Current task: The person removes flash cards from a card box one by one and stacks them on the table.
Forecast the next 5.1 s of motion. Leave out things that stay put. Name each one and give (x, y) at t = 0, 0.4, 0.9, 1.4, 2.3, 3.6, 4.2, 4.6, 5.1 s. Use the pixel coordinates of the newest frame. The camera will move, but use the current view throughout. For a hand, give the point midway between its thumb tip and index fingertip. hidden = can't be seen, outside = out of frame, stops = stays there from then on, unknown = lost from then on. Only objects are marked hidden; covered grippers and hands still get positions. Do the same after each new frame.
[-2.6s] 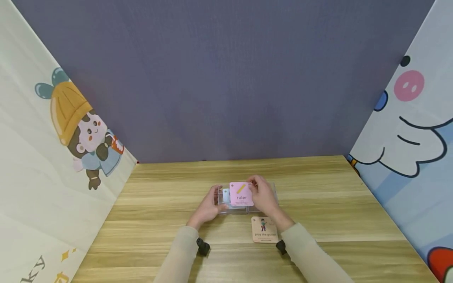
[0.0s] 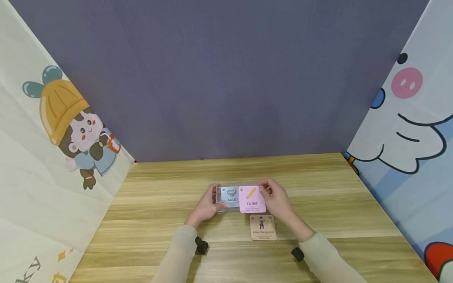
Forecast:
pink ruler flash card: (252, 200) (253, 201) (254, 205) (256, 210) (261, 215) (264, 224) stops
right hand: (262, 189) (262, 191) (264, 194) (266, 200) (271, 205) (273, 213) stops

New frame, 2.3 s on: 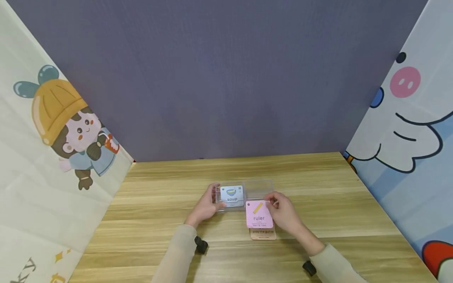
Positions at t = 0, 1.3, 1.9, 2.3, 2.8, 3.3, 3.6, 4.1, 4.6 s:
pink ruler flash card: (259, 214) (262, 224) stops
right hand: (269, 205) (271, 213) (271, 216) (272, 216) (272, 216) (270, 209) (267, 204) (262, 200) (258, 194)

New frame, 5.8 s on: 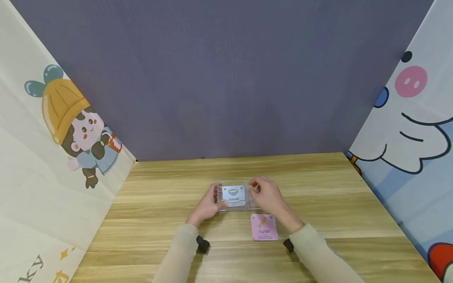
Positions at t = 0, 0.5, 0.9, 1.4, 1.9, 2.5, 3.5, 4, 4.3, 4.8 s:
pale blue soup flash card: (234, 196) (234, 196) (234, 196) (233, 196) (233, 197) (234, 198) (234, 193) (236, 189) (237, 189) (241, 190)
right hand: (251, 189) (248, 188) (244, 188) (242, 187) (241, 189) (241, 194) (242, 188) (244, 184) (245, 182) (248, 181)

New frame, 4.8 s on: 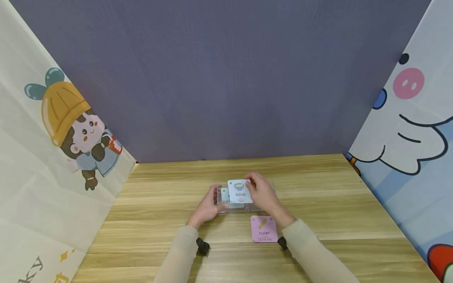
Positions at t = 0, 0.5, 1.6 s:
pale blue soup flash card: (240, 191) (243, 193) (249, 195)
right hand: (247, 182) (250, 183) (257, 185)

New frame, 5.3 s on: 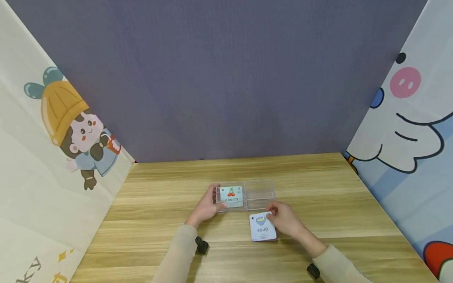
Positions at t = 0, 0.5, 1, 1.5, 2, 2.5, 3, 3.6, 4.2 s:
right hand: (270, 217) (271, 217) (271, 218) (273, 220) (270, 212) (265, 203) (259, 197) (253, 192) (250, 192)

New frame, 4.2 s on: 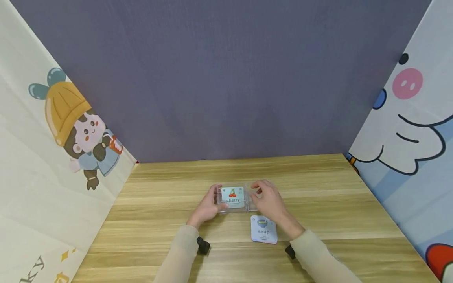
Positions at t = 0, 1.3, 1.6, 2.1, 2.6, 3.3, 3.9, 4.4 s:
right hand: (253, 193) (244, 190) (243, 191) (242, 191) (241, 193) (241, 195) (242, 191) (244, 186)

